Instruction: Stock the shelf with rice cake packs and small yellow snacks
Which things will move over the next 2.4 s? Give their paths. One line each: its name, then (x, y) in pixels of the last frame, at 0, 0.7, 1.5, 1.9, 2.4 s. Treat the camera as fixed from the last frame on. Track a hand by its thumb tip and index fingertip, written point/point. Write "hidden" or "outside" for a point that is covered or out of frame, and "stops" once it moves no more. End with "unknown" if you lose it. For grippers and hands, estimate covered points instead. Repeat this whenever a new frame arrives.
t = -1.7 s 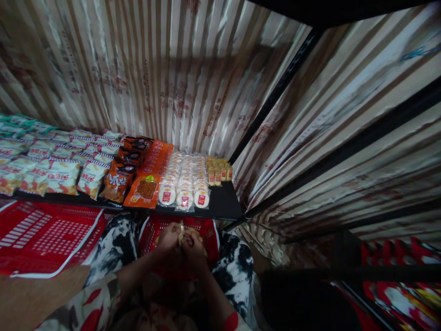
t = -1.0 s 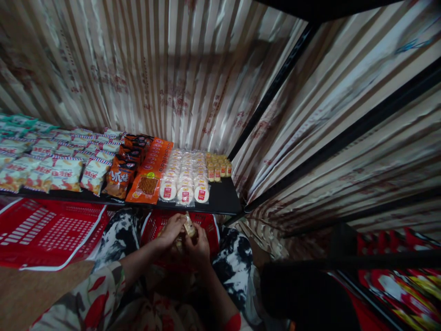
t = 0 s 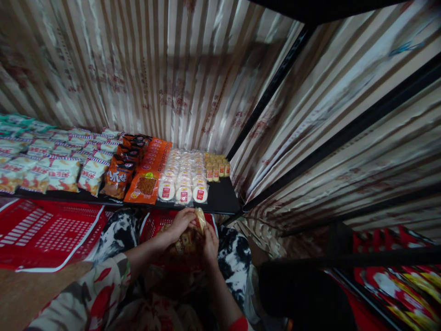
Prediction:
small yellow snack pack: (201, 220) (206, 220) (214, 210) (220, 206) (227, 201)
left hand: (197, 216)/(198, 214) (204, 215)/(203, 211) (212, 209)/(213, 204) (218, 207)/(218, 202) (219, 201)/(223, 199)

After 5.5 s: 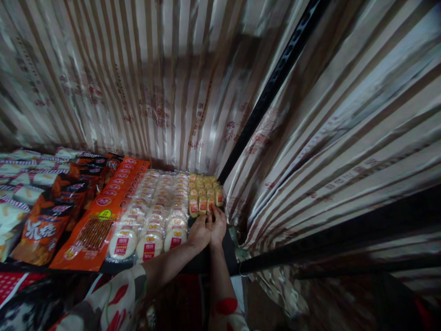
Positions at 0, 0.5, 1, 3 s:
small yellow snack pack: (210, 213) (210, 213) (210, 210) (211, 200)

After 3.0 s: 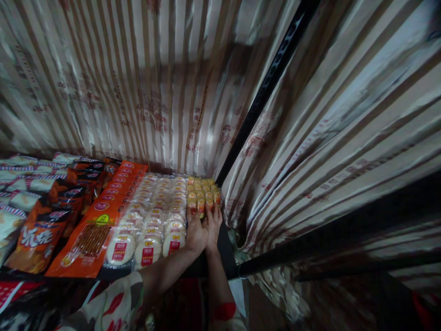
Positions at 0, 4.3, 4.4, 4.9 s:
small yellow snack pack: hidden (148, 321) (147, 325) outside
left hand: (203, 222)/(203, 212) outside/(144, 298) outside/(144, 299) outside/(145, 325)
right hand: (206, 217)/(206, 204) (166, 324)/(159, 323) (162, 326)/(157, 325) (158, 326)/outside

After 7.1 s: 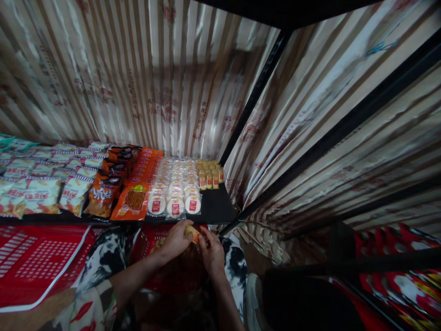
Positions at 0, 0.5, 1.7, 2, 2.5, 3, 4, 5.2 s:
small yellow snack pack: (192, 234) (205, 224) (224, 195) (225, 190) (225, 184) (224, 181) stops
left hand: (189, 234)/(193, 224) (203, 223)/(206, 214) (220, 198)/(224, 194) (221, 192)/(222, 188) (216, 191)/(219, 187) (215, 192)/(218, 186) (217, 193)/(218, 188) (219, 191)/(219, 187)
right hand: (202, 236)/(200, 228) (205, 232)/(208, 223) (222, 199)/(225, 195) (223, 193)/(226, 189) (222, 188)/(224, 185) (223, 185)/(224, 182) (221, 189)/(224, 180) (219, 188)/(223, 180)

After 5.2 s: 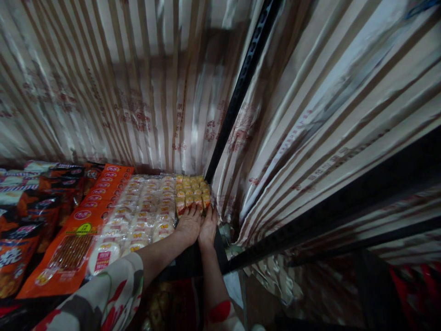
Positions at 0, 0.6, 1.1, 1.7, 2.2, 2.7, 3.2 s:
left hand: (200, 221)/(203, 213) (199, 220)/(202, 212) (198, 221)/(202, 211) (199, 220)/(202, 211) (200, 221)/(203, 212) (206, 240)/(209, 229) (198, 291)/(202, 273)

